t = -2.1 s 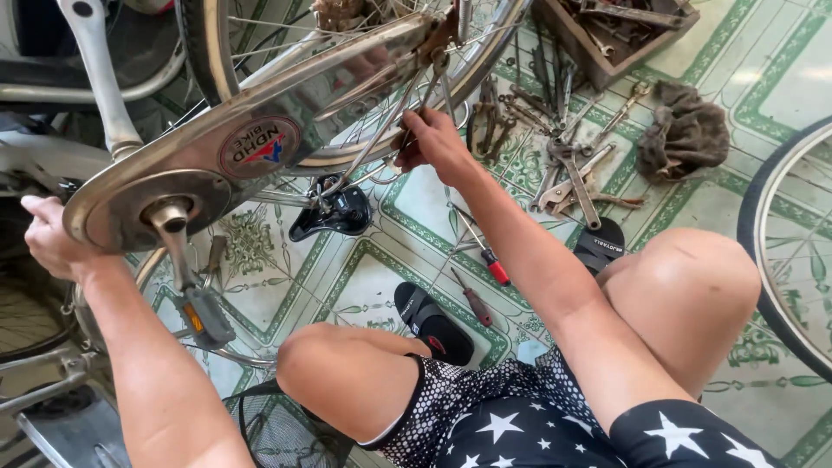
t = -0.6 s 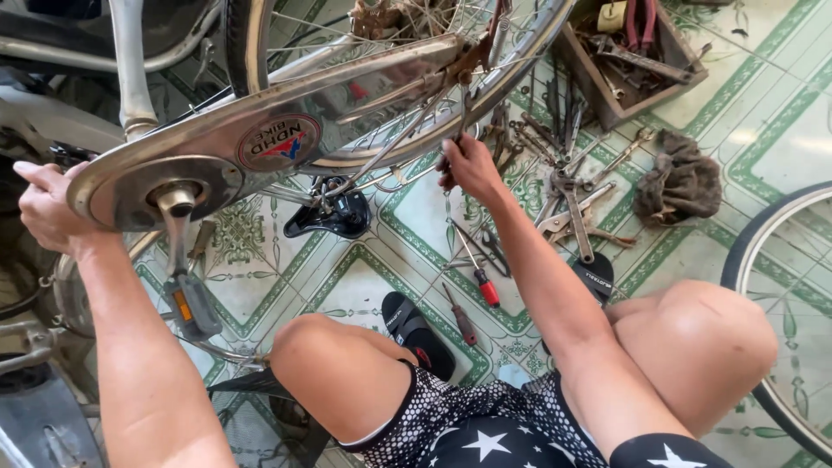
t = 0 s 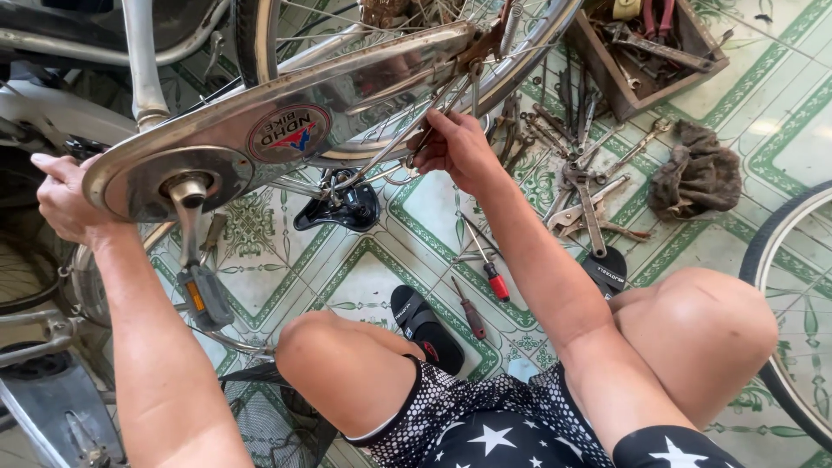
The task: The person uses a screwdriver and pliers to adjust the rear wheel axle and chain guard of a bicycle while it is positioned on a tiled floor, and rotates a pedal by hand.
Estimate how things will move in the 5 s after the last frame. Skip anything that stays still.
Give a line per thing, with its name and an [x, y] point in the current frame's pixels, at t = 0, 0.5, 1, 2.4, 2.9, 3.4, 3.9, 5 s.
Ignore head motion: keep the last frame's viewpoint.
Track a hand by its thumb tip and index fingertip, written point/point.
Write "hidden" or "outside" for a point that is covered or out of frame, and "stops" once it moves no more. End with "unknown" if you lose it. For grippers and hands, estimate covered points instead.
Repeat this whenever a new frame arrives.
steel open-ended wrench: [446, 110] [455, 108] [468, 102] [455, 108] [456, 105] [469, 102] [479, 109] [461, 103]
right hand: [433, 110]/[424, 126] [435, 114]/[429, 126] [451, 112]/[448, 121] [439, 114]/[431, 129] [438, 112]/[431, 125] [454, 113]/[453, 126] [473, 115]/[479, 112] [439, 114]/[431, 127]

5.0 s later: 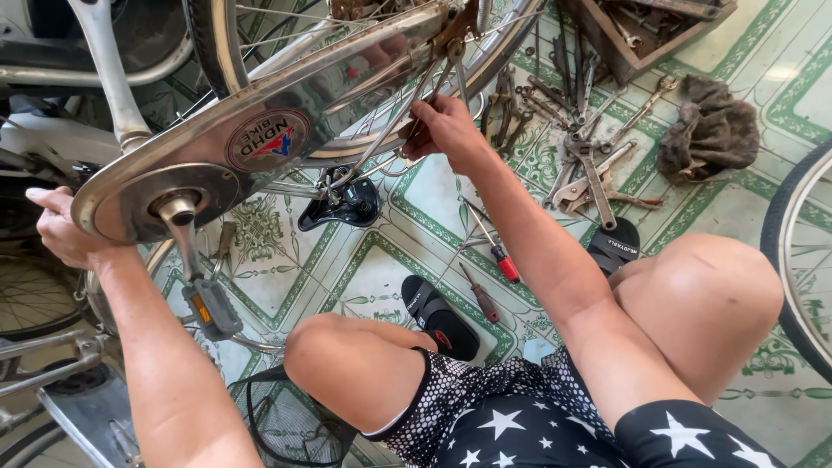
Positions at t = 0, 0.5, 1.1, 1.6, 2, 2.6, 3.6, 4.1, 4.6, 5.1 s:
steel open-ended wrench: [437, 88] [440, 83] [457, 82] [472, 106] [447, 108] [412, 118] [421, 117] [427, 110] [441, 112] [476, 82]
left hand: [30, 196]/[88, 198] [24, 197]/[88, 203] [26, 198]/[88, 206] [30, 199]/[89, 207] [39, 205]/[78, 201] [101, 196]/[103, 184] [122, 190]/[129, 176] [104, 193]/[111, 183] [92, 214]/[108, 213] [47, 176]/[99, 185]
right hand: [414, 102]/[409, 117] [423, 98]/[421, 111] [451, 91]/[456, 92] [461, 111]/[463, 118] [431, 123]/[426, 135] [403, 130]/[398, 144] [416, 121]/[408, 139] [421, 115]/[413, 133] [439, 122]/[440, 122] [465, 96]/[465, 99]

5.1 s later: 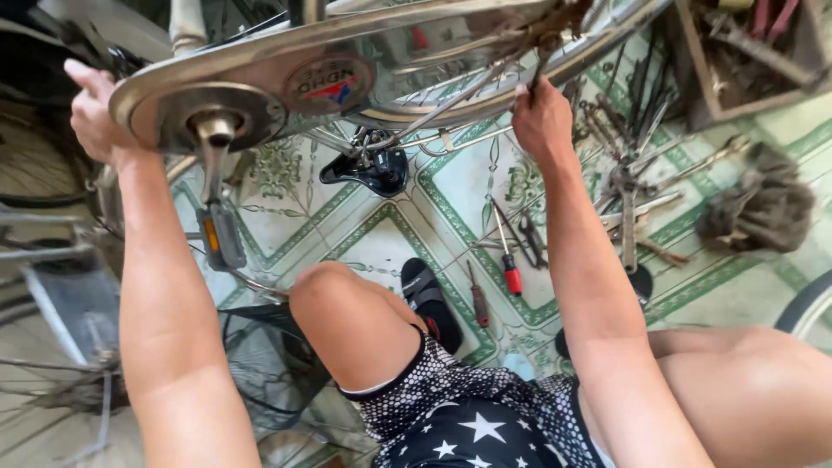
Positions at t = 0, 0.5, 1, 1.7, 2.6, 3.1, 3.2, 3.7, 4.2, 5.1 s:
steel open-ended wrench: [538, 75] [518, 80] [510, 70] [515, 69] [526, 75] [517, 86] [513, 85] [510, 68] [501, 72] [514, 79]
left hand: [70, 64]/[122, 88] [88, 66]/[126, 85] [84, 74]/[113, 94] [60, 59]/[105, 85] [62, 66]/[111, 86] [84, 78]/[109, 92] [89, 78]/[110, 93] [109, 82]/[106, 96] [90, 78]/[91, 89] [60, 75]/[125, 99]
right hand: [522, 87]/[520, 91] [498, 105]/[492, 116] [485, 79]/[475, 94] [490, 81]/[485, 93] [510, 90]/[502, 103] [491, 98]/[480, 111] [490, 92]/[478, 107] [486, 75]/[474, 91] [485, 69]/[473, 83] [500, 81]/[493, 93]

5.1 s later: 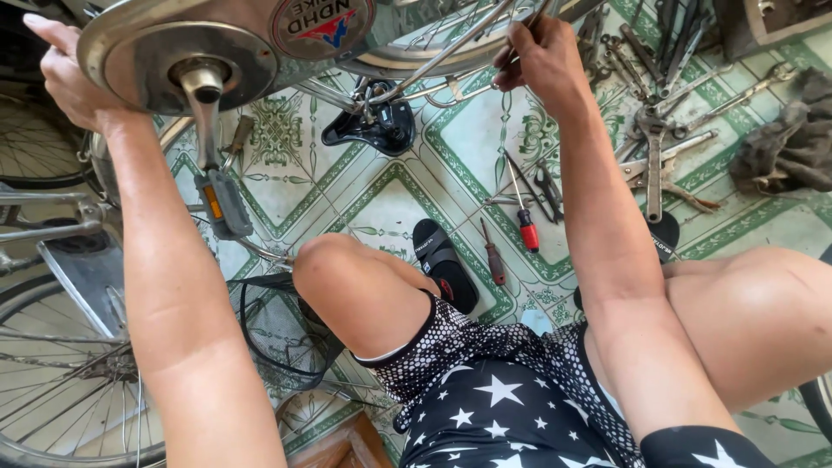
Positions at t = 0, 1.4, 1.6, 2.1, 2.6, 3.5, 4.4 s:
steel open-ended wrench: [533, 18] [531, 4] [527, 8] [536, 8] [548, 5] [538, 21] [545, 4]
left hand: [31, 25]/[106, 53] [39, 32]/[102, 50] [87, 29]/[66, 44] [70, 27]/[74, 48] [64, 32]/[77, 49] [38, 27]/[95, 60] [30, 25]/[96, 50]
right hand: [517, 20]/[508, 35] [505, 7]/[488, 29] [503, 7]/[489, 29] [513, 17]/[502, 39] [527, 21]/[521, 34] [509, 36]/[499, 53] [515, 15]/[506, 35]

